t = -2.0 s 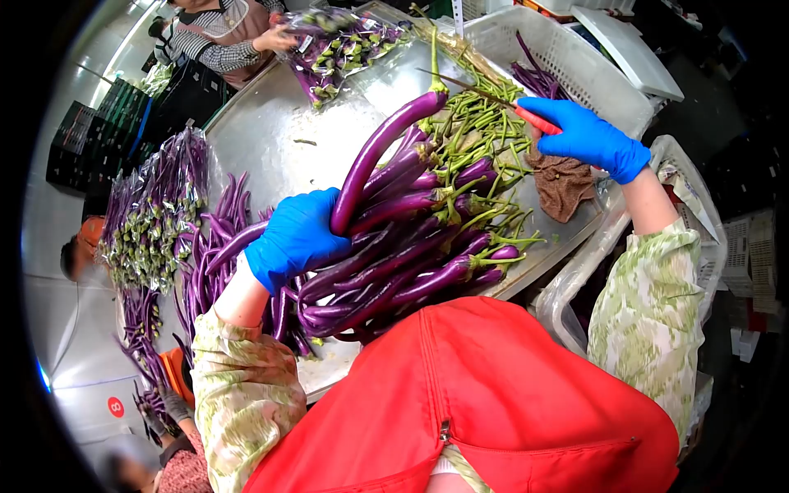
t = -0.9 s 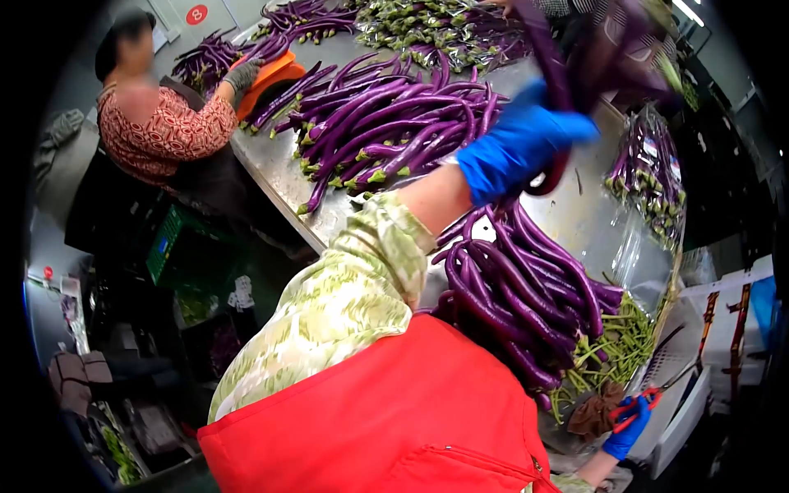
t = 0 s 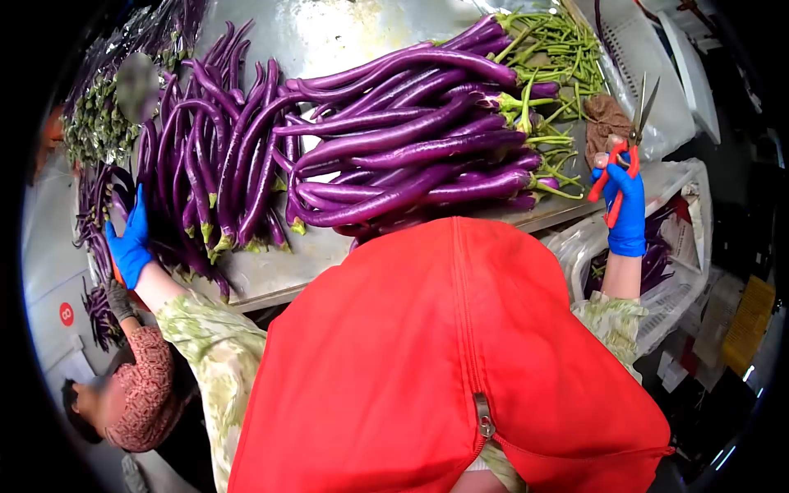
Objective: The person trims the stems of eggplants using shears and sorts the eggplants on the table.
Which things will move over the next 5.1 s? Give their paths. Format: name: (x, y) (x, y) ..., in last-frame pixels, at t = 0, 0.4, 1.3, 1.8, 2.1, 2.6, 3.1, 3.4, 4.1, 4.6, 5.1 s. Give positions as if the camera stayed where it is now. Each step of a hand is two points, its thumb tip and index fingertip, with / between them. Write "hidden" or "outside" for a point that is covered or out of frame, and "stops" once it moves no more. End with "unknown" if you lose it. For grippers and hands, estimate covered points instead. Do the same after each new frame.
red-handled shears: (632, 145) (621, 168) (605, 170) (607, 167) (631, 184) (579, 138) (579, 108) (582, 104) (559, 138) (546, 121) (543, 128)
bunch of long purple eggplants: (401, 142) (401, 142) (408, 139) (417, 119) (391, 89) (346, 57) (375, 75) (377, 85) (375, 79) (388, 90) (385, 88)
left hand: (103, 209)/(113, 195) (431, 195)/(436, 103) (467, 160)/(462, 104) (477, 151)/(470, 97) (472, 116)/(464, 66) (423, 69)/(401, 8) (468, 104)/(451, 26) (470, 100)/(453, 26) (458, 84)/(437, 12) (473, 107)/(462, 35) (472, 104)/(463, 31)
right hand: (613, 164)/(611, 143) (602, 182)/(602, 162) (589, 187)/(591, 164) (592, 185)/(592, 161) (607, 203)/(613, 172) (565, 175)/(568, 134) (561, 132)/(570, 99) (560, 128)/(569, 97) (559, 172)/(552, 129) (548, 160)/(536, 121) (545, 160)/(544, 125)

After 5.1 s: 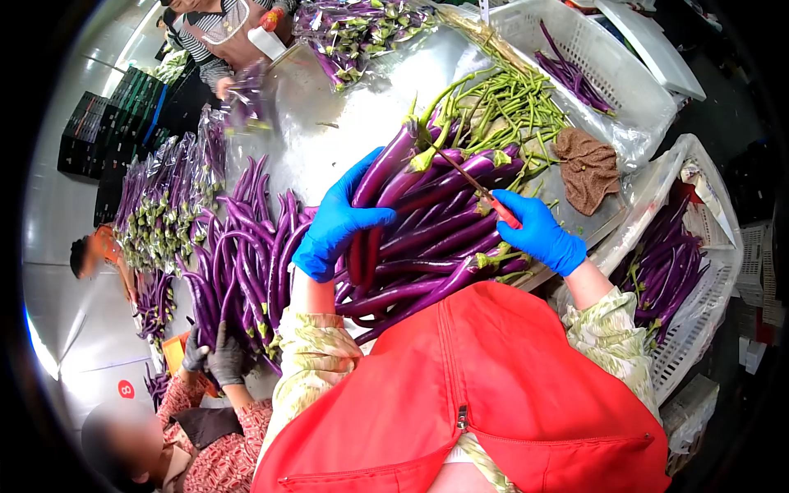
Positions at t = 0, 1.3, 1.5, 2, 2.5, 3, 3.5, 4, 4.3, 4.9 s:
red-handled shears: (489, 197) (495, 193) (498, 187) (500, 187) (499, 196) (537, 219) (542, 224) (530, 220) (562, 174) (493, 194)
bunch of long purple eggplants: (376, 197) (393, 200) (399, 198) (405, 200) (403, 202) (412, 221) (438, 246) (426, 240) (236, 238) (155, 294)
left hand: (396, 217)/(385, 154) (403, 224)/(395, 170) (403, 223)/(399, 178) (406, 224)/(400, 184) (407, 226)/(399, 182) (414, 247)/(419, 193) (433, 275)/(456, 225) (423, 272)/(447, 219) (291, 246)/(274, 186) (147, 273)/(137, 272)
right hand: (498, 225)/(492, 193) (508, 220)/(506, 197) (518, 212)/(517, 193) (517, 211)/(518, 197) (516, 223)/(505, 201) (553, 243)/(541, 225) (567, 253)/(540, 232) (550, 240)/(531, 220) (560, 198)/(551, 174) (490, 227)/(482, 196)

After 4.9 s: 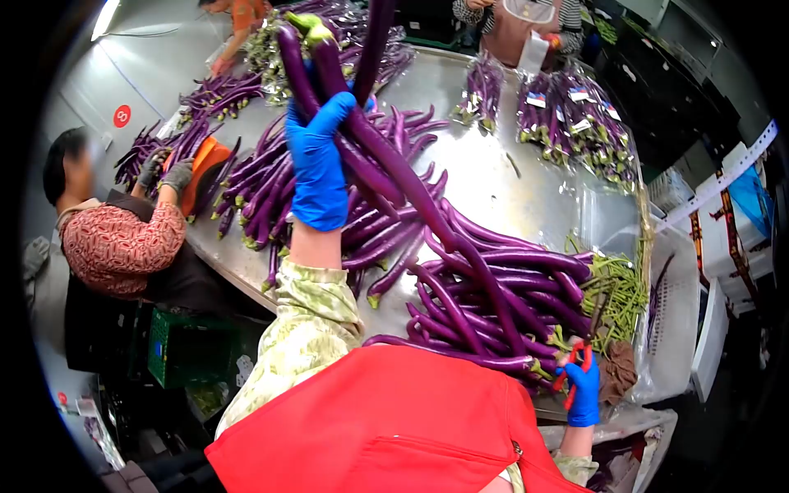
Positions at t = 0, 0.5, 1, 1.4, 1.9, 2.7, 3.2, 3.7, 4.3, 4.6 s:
red-handled shears: (586, 348) (557, 332) (555, 332) (549, 335) (600, 369) (600, 379) (596, 379) (605, 378) (632, 371) (635, 353)
bunch of long purple eggplants: (351, 129) (484, 205) (319, 101) (281, 161) (354, 167) hidden hidden hidden hidden hidden
bunch of long purple eggplants: hidden hidden hidden hidden (537, 262) (548, 259) (562, 288) (574, 290) (611, 206) (617, 231)
left hand: (348, 95)/(327, 75) (506, 212)/(521, 168) (257, 107)/(275, 93) (253, 178)/(262, 169) (413, 182)/(425, 164) (564, 267)/(557, 267) (560, 303)/(568, 285) (567, 303)/(589, 276) (599, 241)/(612, 196) (602, 263)/(619, 222)
right hand: (568, 364)/(575, 340) (538, 356)/(547, 332) (538, 357)/(546, 337) (533, 357)/(545, 340) (579, 377)/(593, 363) (582, 384)/(588, 374) (582, 382)/(589, 373) (586, 385)/(598, 373) (605, 388)/(634, 361) (606, 377)/(628, 348)

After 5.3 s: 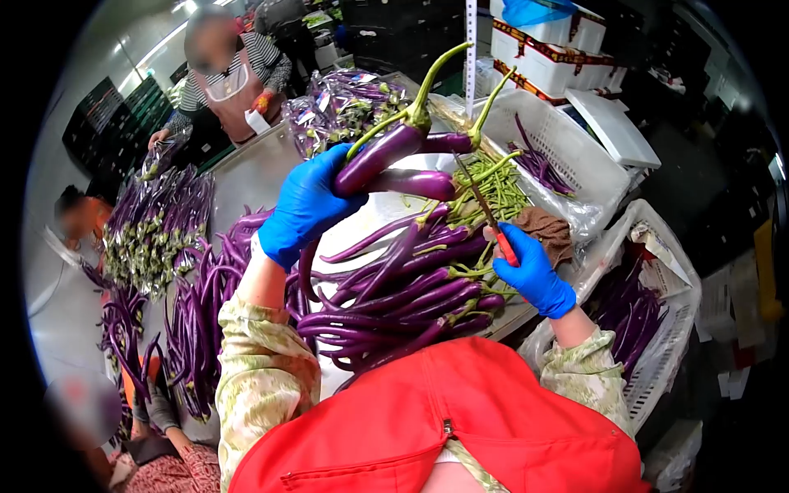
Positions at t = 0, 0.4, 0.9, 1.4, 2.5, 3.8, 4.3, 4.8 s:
red-handled shears: (496, 229) (499, 258) (488, 272) (504, 224) (495, 240) (409, 212) (407, 171) (491, 240)
bunch of long purple eggplants: (360, 175) (373, 205) (379, 203) (358, 197) (361, 240) (372, 260) (374, 261) (349, 244)
left hand: (363, 193)/(357, 158) (379, 212)/(379, 181) (386, 217)/(386, 181) (357, 216)/(358, 177) (365, 249)/(369, 223) (380, 267)/(379, 243) (383, 271)/(380, 243) (356, 252)/(353, 221)
right hand: (495, 259)/(489, 229) (490, 285)/(490, 257) (483, 296)/(480, 274) (508, 255)/(500, 223) (499, 267)/(492, 251) (420, 235)/(415, 209) (409, 194)/(408, 155) (485, 274)/(480, 244)

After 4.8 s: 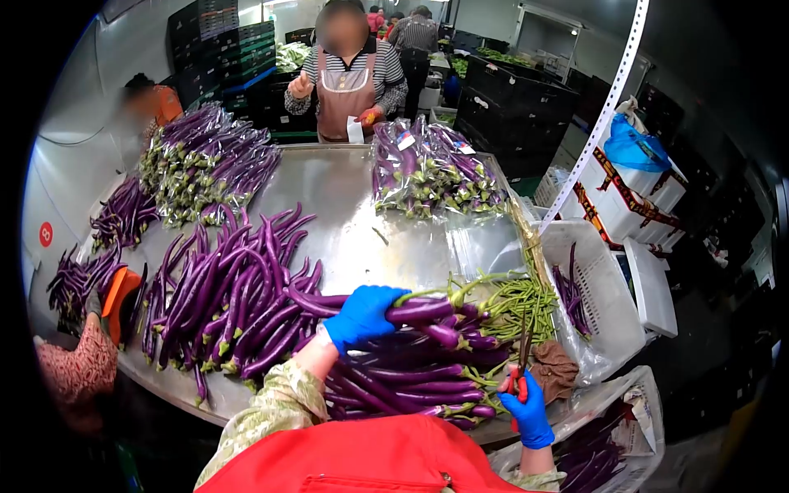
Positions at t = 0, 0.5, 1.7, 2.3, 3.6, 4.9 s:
red-handled shears: (520, 370) (514, 359) (498, 366) (519, 351) (490, 360) (493, 358)
bunch of long purple eggplants: (397, 314) (400, 301) (422, 342) (376, 225) (200, 307) (216, 295)
left hand: (400, 325)/(411, 295) (397, 313)/(408, 280) (420, 348)/(433, 328) (388, 245)/(377, 214) (164, 312)/(170, 310) (369, 319)/(371, 315)
right hand: (501, 395)/(509, 368) (502, 386)/(507, 357) (496, 386)/(502, 363) (508, 360)/(513, 341) (477, 374)/(482, 349) (479, 371)/(480, 351)

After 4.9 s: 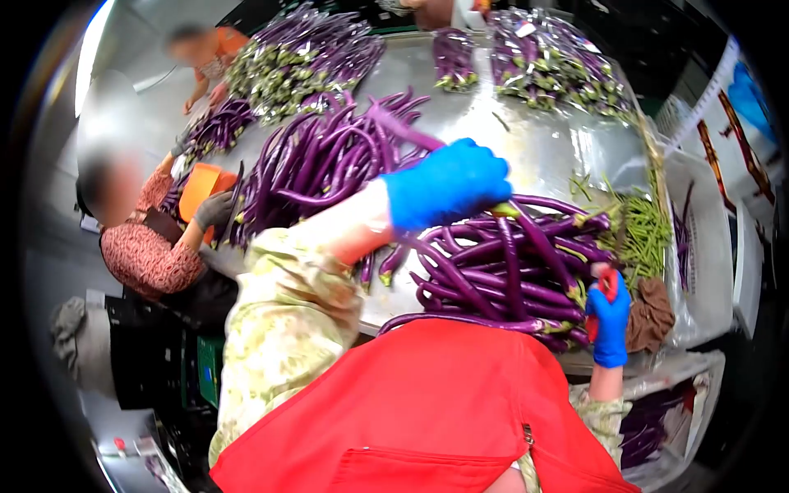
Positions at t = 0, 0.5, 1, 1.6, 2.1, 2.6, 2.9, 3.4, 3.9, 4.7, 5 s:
red-handled shears: (608, 277) (626, 284) (641, 313) (644, 312) (643, 308) (638, 305) (640, 306) (639, 310) (659, 327) (649, 367) (618, 327)
bunch of long purple eggplants: hidden (519, 236) (527, 251) (525, 247) (549, 178) (551, 209) (556, 220) (556, 251) (562, 267) (551, 220) (547, 209)
left hand: (489, 200)/(492, 194) (354, 206)/(385, 181) (503, 250)/(551, 236) (515, 264)/(521, 240) (539, 186)/(553, 167) (549, 216)/(562, 201) (553, 233)/(563, 214) (541, 269)/(562, 241) (532, 284)/(570, 251) (523, 249)/(557, 200) (525, 246)/(557, 191)
right hand: (592, 289)/(596, 267) (604, 298)/(612, 282) (618, 322)/(627, 307) (625, 319)/(633, 305) (624, 318)/(630, 302) (623, 310)/(629, 299) (624, 313)/(629, 300) (625, 317)/(632, 302) (639, 333)/(651, 316) (622, 379)/(639, 353) (596, 345)/(622, 322)

